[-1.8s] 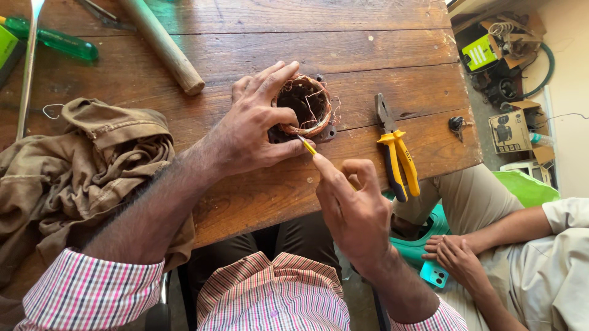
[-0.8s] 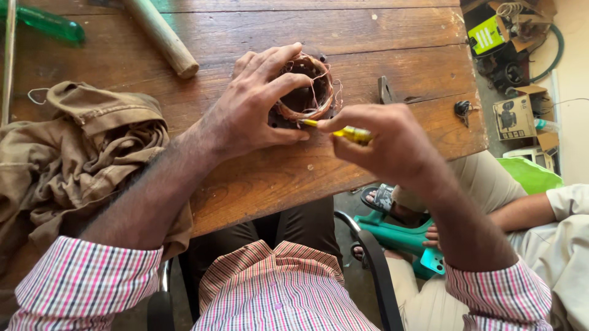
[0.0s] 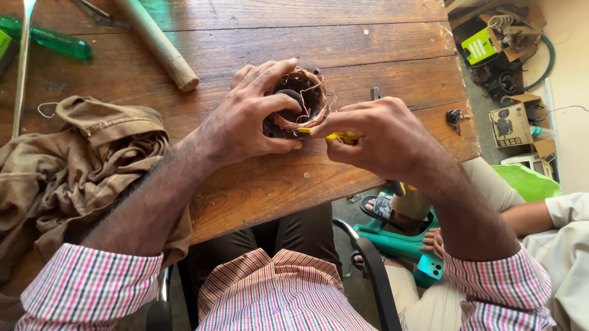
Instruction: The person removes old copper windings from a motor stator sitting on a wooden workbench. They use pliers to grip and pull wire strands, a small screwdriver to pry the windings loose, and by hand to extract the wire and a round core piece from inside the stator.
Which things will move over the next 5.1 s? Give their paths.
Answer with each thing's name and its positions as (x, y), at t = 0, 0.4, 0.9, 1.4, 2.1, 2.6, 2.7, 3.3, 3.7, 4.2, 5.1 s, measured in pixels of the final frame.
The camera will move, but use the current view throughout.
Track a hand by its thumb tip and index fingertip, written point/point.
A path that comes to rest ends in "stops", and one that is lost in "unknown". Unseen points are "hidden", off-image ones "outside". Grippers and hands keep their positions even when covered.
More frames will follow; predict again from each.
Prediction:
small yellow screwdriver: (333, 135) (329, 133) (330, 141) (312, 163) (331, 146) (293, 220) (300, 230) (363, 185) (325, 150) (325, 147) hidden
motor stator with copper windings: (295, 101) (295, 103) (297, 103) (275, 104) (292, 104) (294, 102) (294, 104) (292, 99) (293, 99) (293, 100) (282, 83)
thin copper wire strand: (305, 101) (306, 107) (305, 104) (281, 108) (293, 111) (273, 177) (275, 179) (291, 130) (291, 130) (288, 130) (281, 166)
left hand: (294, 148)/(295, 109) (294, 150)/(295, 114) (291, 150)/(294, 113) (272, 151)/(277, 112) (289, 151)/(289, 111) (290, 154)/(287, 113) (289, 156)/(285, 114) (290, 144)/(286, 109) (290, 146)/(288, 107) (290, 144)/(289, 106) (280, 134)/(277, 96)
right hand: (320, 148)/(310, 136) (324, 143)/(312, 135) (321, 149)/(311, 136) (303, 187)/(288, 178) (317, 151)/(313, 134) (301, 229)/(282, 215) (304, 239)/(291, 225) (351, 185)/(354, 168) (314, 156)/(315, 133) (320, 156)/(317, 133) (268, 234)/(298, 222)

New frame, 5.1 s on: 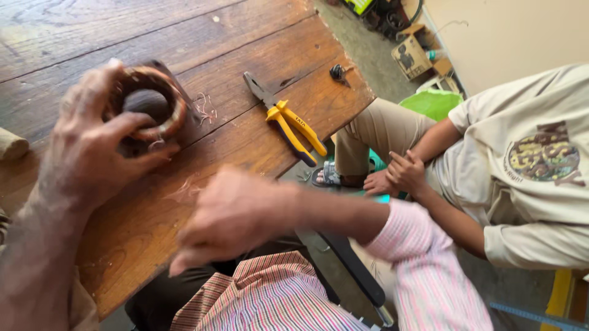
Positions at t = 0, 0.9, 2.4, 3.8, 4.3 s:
small yellow screwdriver: hidden (234, 157) (226, 180) (160, 172) hidden
motor stator with copper windings: (145, 106) (129, 99) (129, 99) (120, 118) (138, 118)
thin copper wire strand: (182, 191) (130, 100) (183, 141) (148, 154) (210, 199)
left hand: (169, 158)/(145, 122) (130, 115)/(132, 119) (157, 125)/(147, 131) (118, 146)/(116, 148) (163, 161)/(143, 135)
right hand: (183, 269)/(219, 240) (220, 162)/(214, 150) (230, 147)/(210, 158) (161, 184)/(146, 174) (238, 159)/(208, 153)

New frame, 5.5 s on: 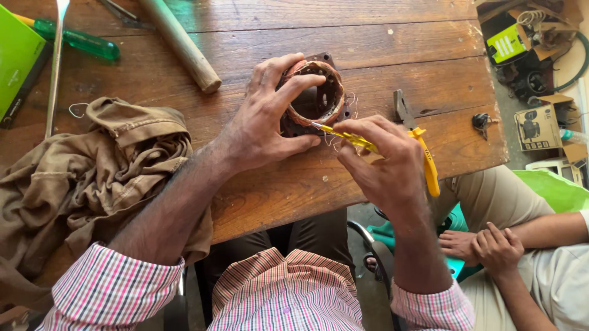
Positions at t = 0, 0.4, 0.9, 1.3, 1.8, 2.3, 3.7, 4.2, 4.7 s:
small yellow screwdriver: (350, 138) (358, 124) (362, 124) (345, 122) (369, 105) (375, 109) (346, 156) (346, 142) (356, 153)
motor stator with copper windings: (312, 95) (311, 95) (313, 96) (312, 93) (311, 95) (312, 96) (310, 112) (307, 112) (312, 112)
left hand: (316, 144)/(321, 79) (323, 148)/(321, 95) (321, 148)/(321, 97) (323, 157)/(322, 88) (315, 166)/(320, 86) (309, 157)/(315, 90) (323, 153)/(306, 74) (331, 138)/(306, 71) (335, 133)/(309, 72)
right hand: (341, 147)/(337, 125) (333, 131)/(335, 115) (323, 125)/(341, 120) (320, 126)/(345, 117) (331, 119)/(343, 116) (313, 137)/(335, 112) (345, 167)/(346, 140) (347, 152)/(345, 129) (345, 143)/(345, 122)

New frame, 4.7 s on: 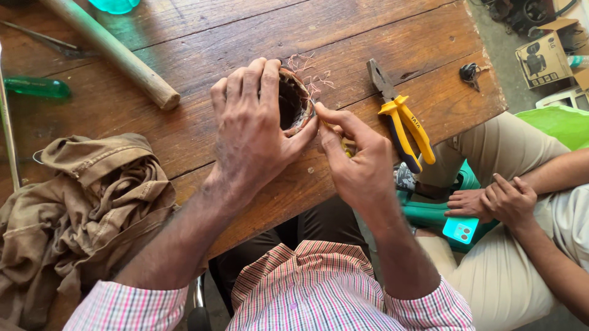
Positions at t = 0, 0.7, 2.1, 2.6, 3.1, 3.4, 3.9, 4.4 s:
small yellow screwdriver: (337, 136) (408, 102) (318, 99) (352, 96) (350, 144) (344, 139) (350, 133) (358, 109)
motor stator with copper windings: (283, 102) (289, 113) (289, 116) (292, 119) (290, 118) (290, 116) (290, 118) (303, 131)
left hand: (313, 119)/(269, 61) (318, 125)/(282, 74) (319, 131)/(281, 74) (319, 137)/(281, 77) (321, 134)/(281, 78) (320, 134)/(280, 79) (316, 135)/(281, 78) (328, 152)/(294, 90)
right hand: (322, 129)/(319, 106) (393, 89)/(395, 59) (315, 112)/(317, 109) (345, 108)/(340, 94) (342, 153)/(339, 125) (344, 149)/(338, 126) (340, 135)/(330, 121) (357, 120)/(358, 100)

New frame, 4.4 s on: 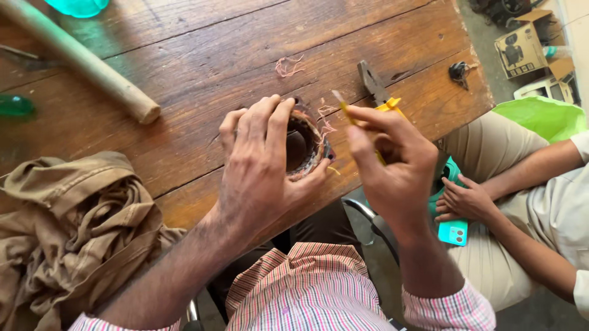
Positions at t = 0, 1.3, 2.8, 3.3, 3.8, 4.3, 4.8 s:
small yellow screwdriver: (354, 120) (358, 137) (343, 148) (366, 128) (384, 154) (379, 163) (370, 163)
left hand: (324, 162)/(287, 100) (302, 145)/(295, 133) (320, 145)/(289, 129) (326, 142)/(305, 133) (312, 135)/(299, 134) (313, 136)/(302, 134) (317, 135)/(300, 136)
right hand: (354, 131)/(355, 110) (352, 142)/(360, 119) (337, 154)/(334, 134) (367, 142)/(354, 123) (374, 161)/(366, 143) (371, 164)/(363, 149) (366, 165)/(357, 149)

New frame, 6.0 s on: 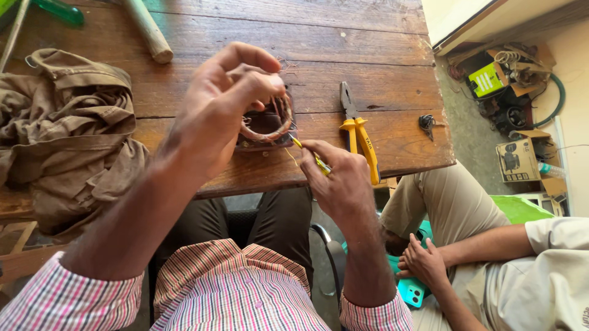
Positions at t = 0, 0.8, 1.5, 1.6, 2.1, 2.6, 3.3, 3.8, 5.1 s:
small yellow screwdriver: (313, 155) (315, 145) (321, 79) (309, 85) (357, 92) (356, 168) (463, 101) (306, 151) (289, 113)
thin copper wire strand: (276, 109) (270, 100) (297, 84) (298, 85) (301, 92) (290, 131) (258, 104) (274, 57) (275, 84)
left hand: (274, 92)/(271, 70) (291, 110)/(289, 67) (284, 133)/(278, 112) (284, 122)/(273, 114) (271, 109)/(264, 104) (266, 108)/(261, 105) (249, 71)/(249, 85) (282, 68)/(270, 86) (276, 69)/(265, 82)
right hand: (303, 154)/(302, 140) (309, 141)/(308, 131) (297, 68)/(293, 72) (288, 73)/(287, 78) (349, 75)/(342, 59) (336, 188)/(346, 182) (431, 103)/(456, 72) (294, 154)/(297, 137) (292, 125)/(293, 126)

